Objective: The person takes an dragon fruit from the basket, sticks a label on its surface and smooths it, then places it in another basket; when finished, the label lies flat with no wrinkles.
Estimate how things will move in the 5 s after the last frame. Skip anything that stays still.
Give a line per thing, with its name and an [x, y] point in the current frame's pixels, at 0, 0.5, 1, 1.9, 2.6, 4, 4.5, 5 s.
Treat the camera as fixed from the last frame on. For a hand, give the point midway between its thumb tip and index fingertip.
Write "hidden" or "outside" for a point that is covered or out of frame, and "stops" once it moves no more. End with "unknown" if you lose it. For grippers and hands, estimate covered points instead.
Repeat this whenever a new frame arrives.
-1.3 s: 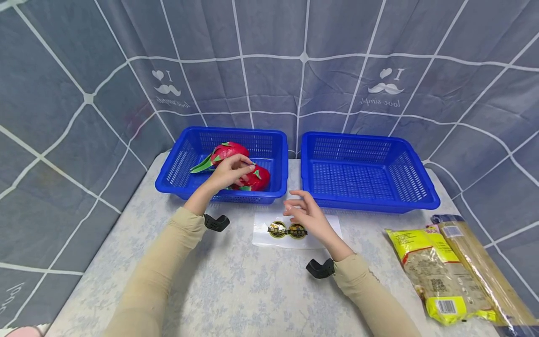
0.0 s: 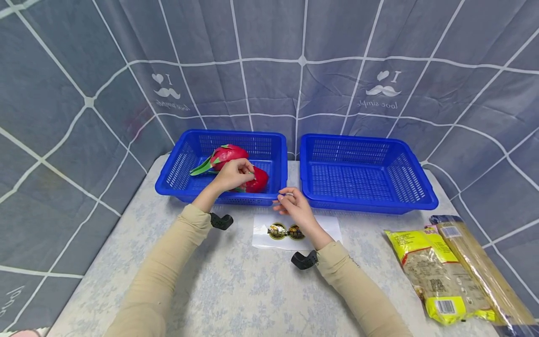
red dragon fruit: [250, 181] [247, 174] [257, 168] [288, 264] [286, 262] [289, 266] [288, 275] [289, 270]
left hand: [251, 175] [242, 163] [245, 153] [290, 247] [273, 246] [279, 262] [280, 277] [283, 273]
right hand: [276, 195] [276, 196] [290, 187] [301, 258] [301, 257] [308, 263] [307, 274] [309, 267]

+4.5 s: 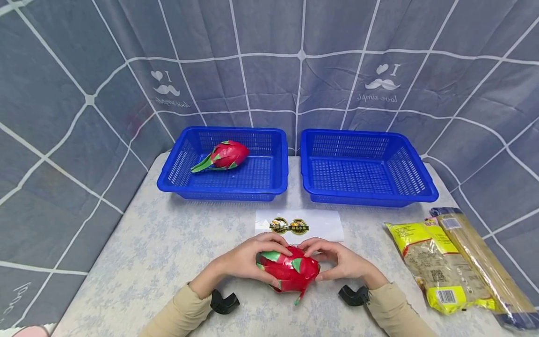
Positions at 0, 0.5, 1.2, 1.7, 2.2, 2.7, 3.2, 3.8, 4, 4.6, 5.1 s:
red dragon fruit: [291, 269] [291, 264] [290, 263] [290, 263] [290, 263] [290, 263] [290, 263] [291, 257] [287, 249] [284, 241] [284, 241]
round black and gold label: [299, 227] [299, 227] [299, 227] [299, 227] [298, 226] [300, 224] [304, 221] [314, 228] [312, 231] [303, 235] [303, 234]
left hand: [283, 271] [285, 267] [258, 225] [259, 225] [259, 227] [259, 225] [273, 245] [286, 260] [284, 246] [281, 232] [281, 232]
right hand: [309, 267] [311, 261] [311, 224] [304, 220] [301, 224] [302, 220] [307, 217] [316, 222] [315, 224] [305, 227] [301, 229]

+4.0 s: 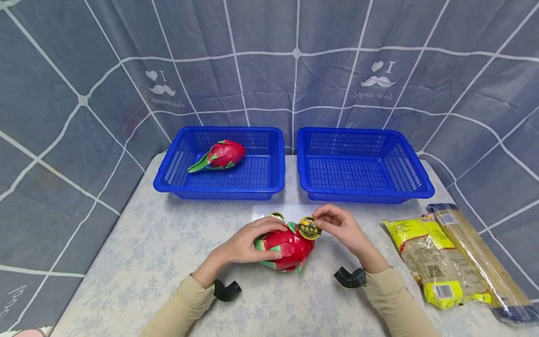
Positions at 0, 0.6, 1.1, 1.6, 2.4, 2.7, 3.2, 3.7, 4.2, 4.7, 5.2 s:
round black and gold label: [309, 228] [300, 233] [300, 232] [299, 232] [297, 234] stops
left hand: [281, 244] [279, 230] [279, 230] [287, 234] [288, 233] [286, 233] [288, 238] [285, 232] [288, 235] [289, 236] [286, 234]
right hand: [312, 222] [303, 226] [298, 228] [295, 232] [292, 232] [295, 231] [293, 234] [294, 233] [293, 237] [293, 231] [294, 230]

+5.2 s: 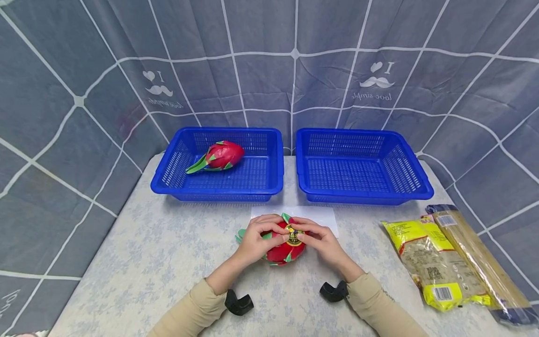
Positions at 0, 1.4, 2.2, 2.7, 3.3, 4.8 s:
red dragon fruit: [282, 241] [282, 241] [281, 242] [281, 243] [281, 242] [335, 158]
round black and gold label: [294, 236] [294, 235] [293, 237] [293, 236] [294, 237] [350, 157]
left hand: [284, 236] [286, 235] [285, 238] [285, 236] [284, 238] [311, 192]
right hand: [293, 232] [291, 233] [295, 240] [292, 236] [293, 237] [351, 156]

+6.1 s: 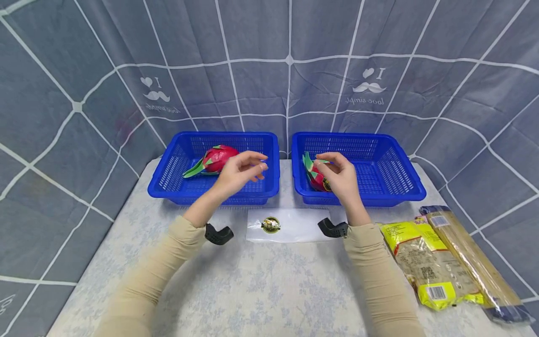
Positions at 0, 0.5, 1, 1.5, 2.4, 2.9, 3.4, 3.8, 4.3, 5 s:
red dragon fruit: [219, 159] [219, 159] [219, 159] [219, 159] [219, 160] [222, 165] [262, 167] [283, 221] [276, 255] [276, 262]
left hand: [263, 163] [218, 134] [206, 145] [202, 158] [207, 163] [211, 158] [237, 162] [259, 220] [261, 256] [250, 224]
right hand: [315, 160] [283, 183] [275, 194] [272, 195] [272, 193] [272, 193] [295, 186] [301, 222] [293, 253] [287, 226]

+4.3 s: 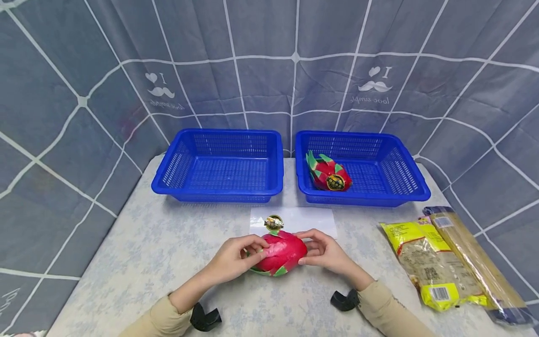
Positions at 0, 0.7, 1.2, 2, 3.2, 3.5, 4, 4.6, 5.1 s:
round black and gold label: [274, 223] [274, 223] [274, 223] [274, 223] [295, 233] [291, 240] stops
left hand: [264, 254] [254, 222] [253, 218] [252, 220] [276, 236] [272, 229] [271, 229] [273, 229] [279, 243]
right hand: [296, 251] [290, 225] [279, 216] [278, 220] [299, 226] [295, 233] [290, 237] [285, 241] [286, 247]

